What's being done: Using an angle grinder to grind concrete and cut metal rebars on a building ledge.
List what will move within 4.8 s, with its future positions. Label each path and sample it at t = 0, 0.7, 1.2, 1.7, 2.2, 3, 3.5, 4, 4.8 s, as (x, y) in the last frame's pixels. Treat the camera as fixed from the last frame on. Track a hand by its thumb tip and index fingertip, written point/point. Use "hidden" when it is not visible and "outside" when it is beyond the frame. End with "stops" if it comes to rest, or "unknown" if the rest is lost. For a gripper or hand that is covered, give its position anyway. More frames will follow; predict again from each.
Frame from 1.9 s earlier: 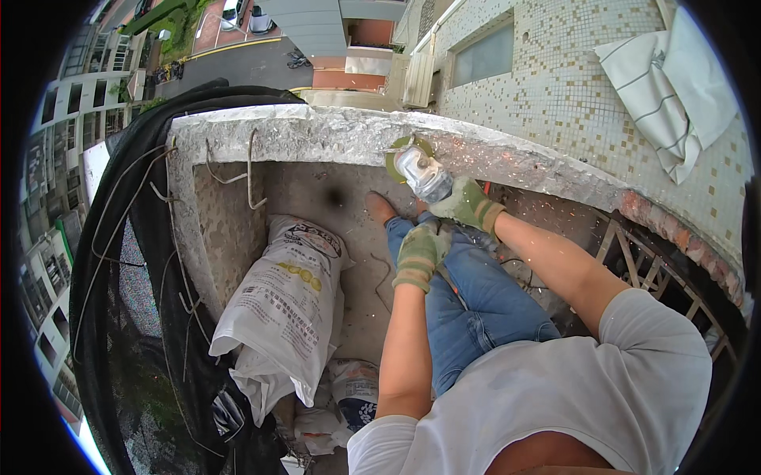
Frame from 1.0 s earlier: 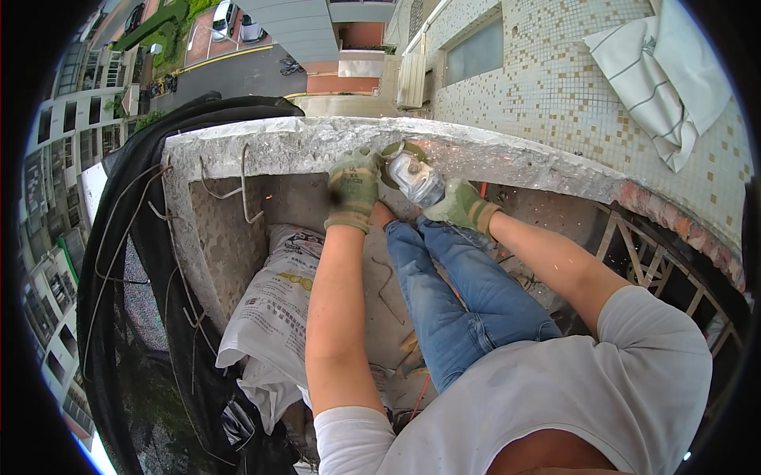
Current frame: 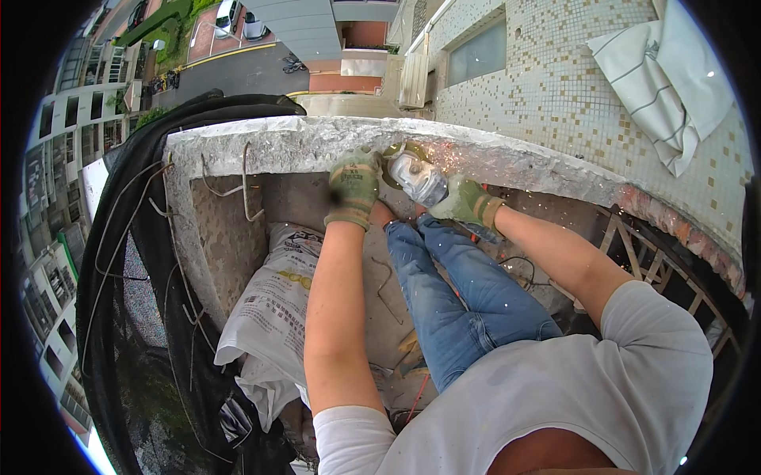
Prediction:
angle grinder with green disc: (421, 180) (436, 205) (516, 221) (534, 222) (493, 200) (344, 112) (381, 103) (456, 128) (487, 131)
short bent rebar piece: hidden (395, 149) (375, 268) (366, 325) hidden hidden hidden hidden hidden
left hand: (370, 165)/(374, 157) (388, 164)/(384, 157) (443, 183)/(424, 185) (382, 350)/(365, 348) (360, 228)/(359, 226) (331, 151)/(342, 157) (310, 140)/(288, 121) (308, 164)/(295, 139) (365, 172)/(361, 139)
right hand: (432, 210)/(439, 196) (446, 231)/(449, 207) (509, 245)/(515, 217) (528, 246)/(531, 224) (487, 232)/(492, 212) (340, 144)/(355, 121) (370, 136)/(387, 123) (443, 155)/(453, 143) (474, 155)/(480, 138)

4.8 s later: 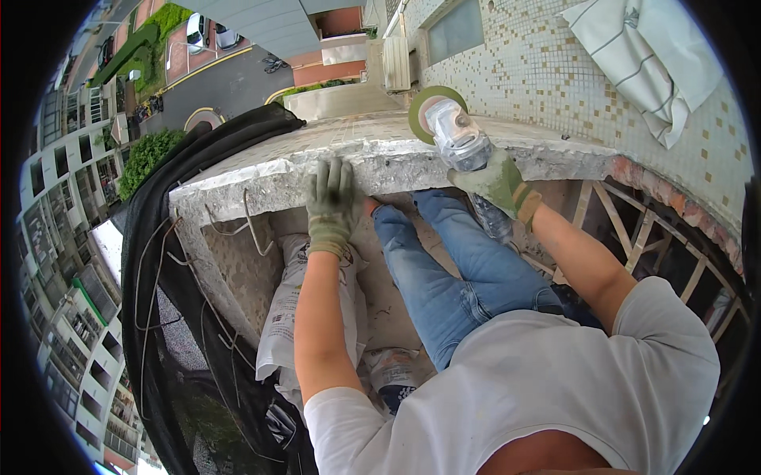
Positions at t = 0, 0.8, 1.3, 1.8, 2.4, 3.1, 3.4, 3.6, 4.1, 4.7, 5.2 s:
angle grinder with green disc: (463, 145) (475, 161) (444, 163) (333, 147) (303, 140) (297, 144) (297, 142) (296, 142) (301, 133) (295, 139) (293, 141)
left hand: (357, 193)/(347, 165) (367, 217)/(357, 190) (337, 218)/(316, 197) (401, 227)/(388, 215) (388, 150)/(372, 161) (388, 147)/(370, 160) (388, 143)/(374, 159) (384, 142)/(371, 159) (371, 139)/(382, 123) (379, 131)/(370, 137) (380, 129)/(372, 135)
right hand: (452, 173)/(458, 151) (465, 189)/(471, 161) (438, 191)/(443, 165) (339, 174)/(347, 156) (313, 167)/(315, 142) (305, 168)/(304, 142) (307, 170)/(313, 144) stops

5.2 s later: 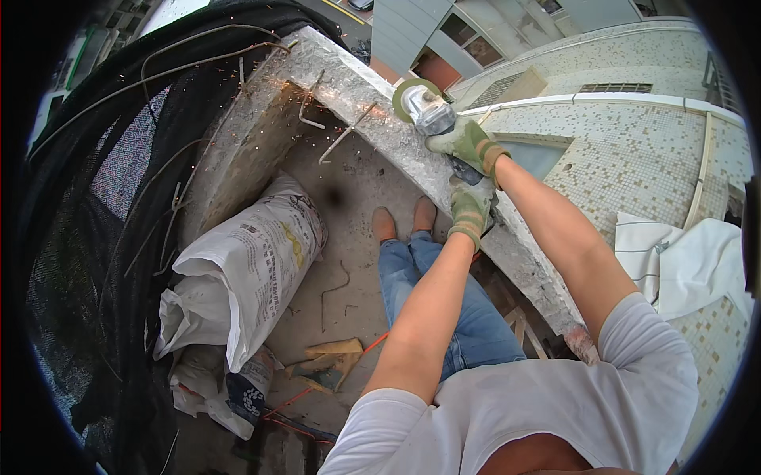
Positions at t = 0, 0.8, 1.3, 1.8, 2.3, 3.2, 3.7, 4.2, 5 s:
angle grinder with green disc: (433, 118) (432, 117) (431, 116) (431, 117) (432, 116) (432, 117) (432, 118) (488, 132) (565, 192)
left hand: (491, 176)/(471, 173) (489, 175)/(472, 170) (491, 176)/(473, 169) (492, 174)/(473, 168) (486, 172)/(478, 172) (489, 179)/(474, 168) (493, 176)/(474, 172) (407, 128)/(423, 142) (402, 128)/(418, 144)
right hand: (431, 146)/(442, 138) (430, 145)/(439, 136) (430, 143)/(437, 136) (431, 144)/(439, 137) (431, 144)/(439, 137) (432, 145)/(441, 138) (432, 145)/(440, 137) (471, 153)/(474, 147) (543, 197)/(539, 201)

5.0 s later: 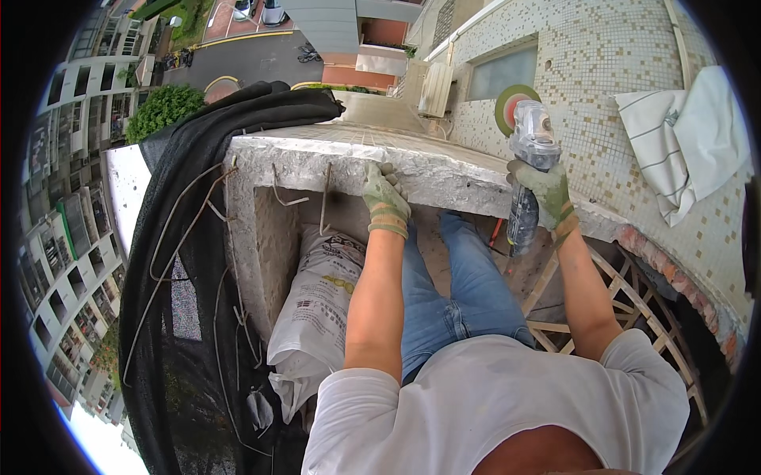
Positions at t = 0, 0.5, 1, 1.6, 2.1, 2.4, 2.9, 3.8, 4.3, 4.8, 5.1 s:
angle grinder with green disc: (536, 147) (539, 150) (554, 154) (548, 157) (554, 157) (556, 159) (556, 163) (553, 165) (549, 158) stops
left hand: (365, 164)/(387, 167) (368, 163)/(391, 168) (365, 167)/(386, 178) (362, 151)/(343, 165) (360, 151)/(340, 145) (367, 153)/(336, 151) (356, 169)/(380, 175) (362, 157)/(357, 173) (362, 149)/(341, 143) (354, 159)/(377, 160) (358, 163)/(378, 163)
right hand: (516, 166)/(515, 167) (517, 171)/(518, 166) (532, 176)/(532, 163) (527, 177)/(528, 168) (532, 177)/(531, 168) (532, 179)/(533, 168) (535, 180)/(535, 173) (533, 182)/(532, 171) (529, 176)/(528, 165) (528, 179)/(527, 169) (523, 180)/(523, 172)

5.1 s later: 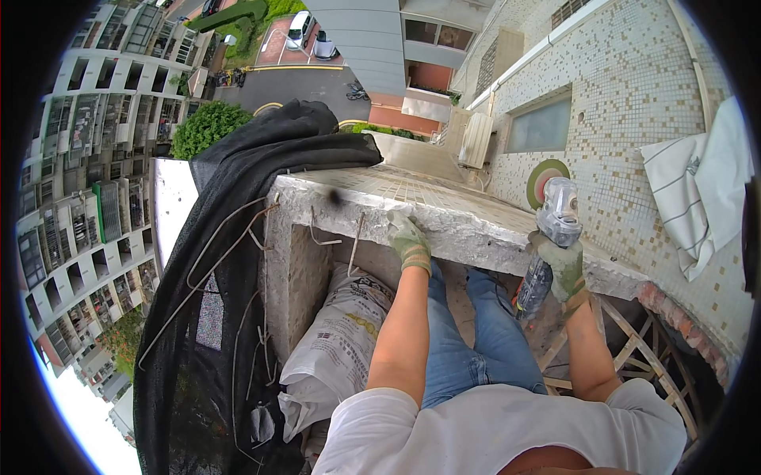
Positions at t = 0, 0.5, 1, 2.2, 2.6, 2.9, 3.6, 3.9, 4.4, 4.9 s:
angle grinder with green disc: (559, 223) (560, 219) (552, 221) (403, 208) (400, 203) stops
left hand: (390, 214)/(408, 216) (389, 213)/(408, 217) (394, 212)/(412, 220) (453, 263)/(439, 246) (453, 242)/(441, 239) stops
right hand: (537, 242)/(538, 234) (537, 235)/(539, 231) (528, 243)/(530, 232) (396, 234)/(411, 220) (390, 227)/(403, 211) stops

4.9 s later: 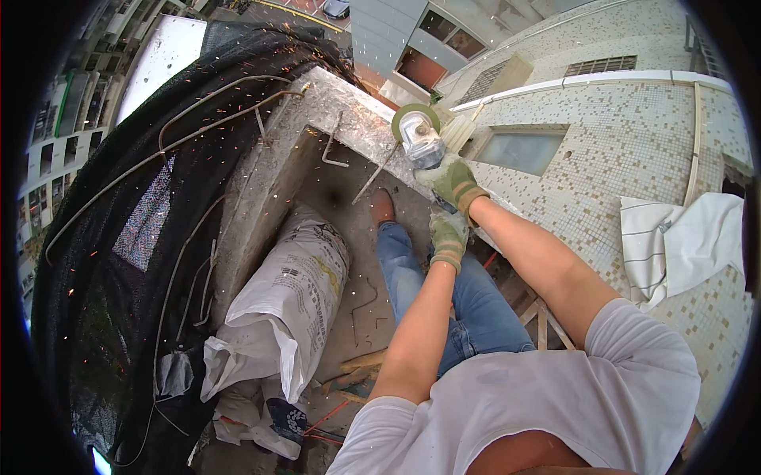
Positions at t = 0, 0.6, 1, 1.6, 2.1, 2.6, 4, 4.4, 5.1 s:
angle grinder with green disc: (423, 148) (423, 148) (421, 147) (470, 163) (511, 184) (507, 199) (389, 119) (383, 123) (382, 122)
long hooked rebar piece: (375, 175) (375, 175) (375, 175) (381, 170) (398, 187) (357, 340) hidden hidden hidden
left hand: (461, 209)/(440, 206) (460, 208)/(439, 204) (458, 205)/(441, 203) (380, 175)/(366, 192) (397, 199)/(409, 219) (365, 347)/(366, 350) (452, 183)/(431, 176) (441, 174)/(420, 168) (443, 165)/(419, 162)
right hand: (419, 168)/(429, 162) (419, 169)/(429, 162) (417, 167)/(427, 158) (455, 184)/(462, 180) (492, 203)/(495, 204) (497, 225)/(491, 217) (373, 149)/(384, 139) (369, 147)/(379, 131) (369, 148)/(376, 130)

